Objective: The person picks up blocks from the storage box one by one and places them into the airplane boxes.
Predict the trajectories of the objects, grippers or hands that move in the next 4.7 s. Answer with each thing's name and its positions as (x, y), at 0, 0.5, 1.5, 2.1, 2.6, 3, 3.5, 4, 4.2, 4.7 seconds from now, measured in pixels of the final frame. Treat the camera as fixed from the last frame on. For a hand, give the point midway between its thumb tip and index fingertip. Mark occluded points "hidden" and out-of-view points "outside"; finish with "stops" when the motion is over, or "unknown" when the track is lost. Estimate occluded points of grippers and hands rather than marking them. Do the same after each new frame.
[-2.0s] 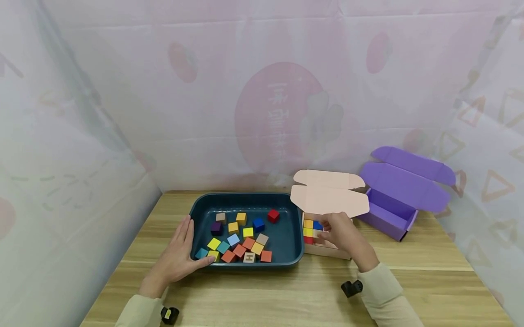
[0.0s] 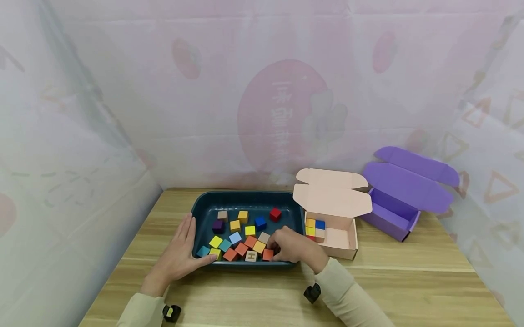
orange-red wooden cube: (268, 255) (276, 244) (320, 233) (321, 238) stops
right hand: (261, 255) (268, 246) (313, 235) (314, 240) (315, 241) (318, 243) (318, 243) (319, 243) (317, 242) (291, 228)

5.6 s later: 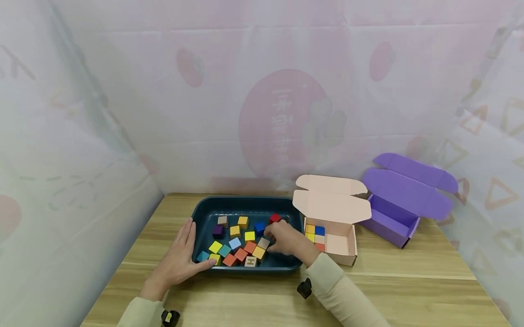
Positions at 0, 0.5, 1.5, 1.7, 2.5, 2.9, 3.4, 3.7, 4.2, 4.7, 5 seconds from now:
plain beige wooden cube: (264, 243) (264, 244) (299, 229) (310, 226) (332, 236) (330, 239) (329, 235) (329, 233) (329, 232) hidden hidden
right hand: (258, 243) (256, 245) (291, 231) (303, 229) (324, 237) (319, 242) (323, 239) (325, 238) (324, 236) (295, 219) unknown

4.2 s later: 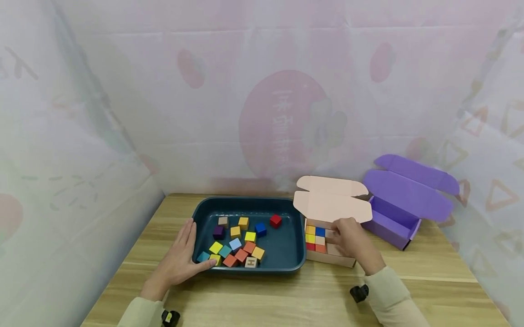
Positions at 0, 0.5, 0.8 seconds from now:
right hand: (324, 237) (295, 220) unknown

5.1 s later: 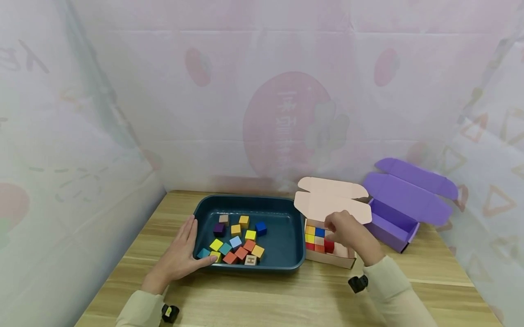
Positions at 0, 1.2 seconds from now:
right hand: (318, 236) (257, 224)

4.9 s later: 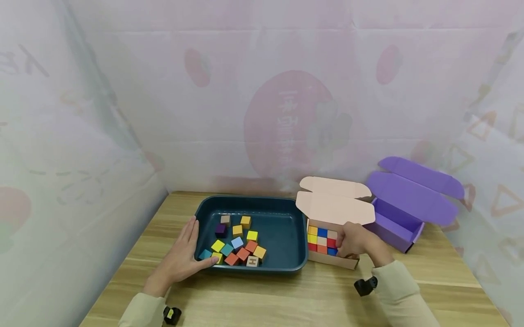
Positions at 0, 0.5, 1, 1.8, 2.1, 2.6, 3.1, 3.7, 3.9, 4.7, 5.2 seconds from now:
golden yellow wooden cube: (260, 253) (260, 253) (260, 253) (260, 253) (260, 253) (260, 253) (260, 253) (262, 252) (269, 248) (327, 228) (342, 233)
right hand: (331, 252) (329, 251) (330, 253) (321, 244) (298, 240) (269, 249) (255, 251) (257, 254) (265, 249) (322, 230) (338, 236)

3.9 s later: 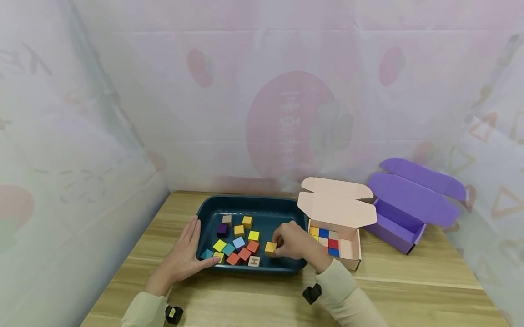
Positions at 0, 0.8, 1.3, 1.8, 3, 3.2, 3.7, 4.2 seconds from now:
golden yellow wooden cube: (270, 248) (329, 229) (344, 234) stops
right hand: (266, 249) (324, 231) (340, 237) (342, 244) (334, 237) (325, 234) (284, 239) (254, 256)

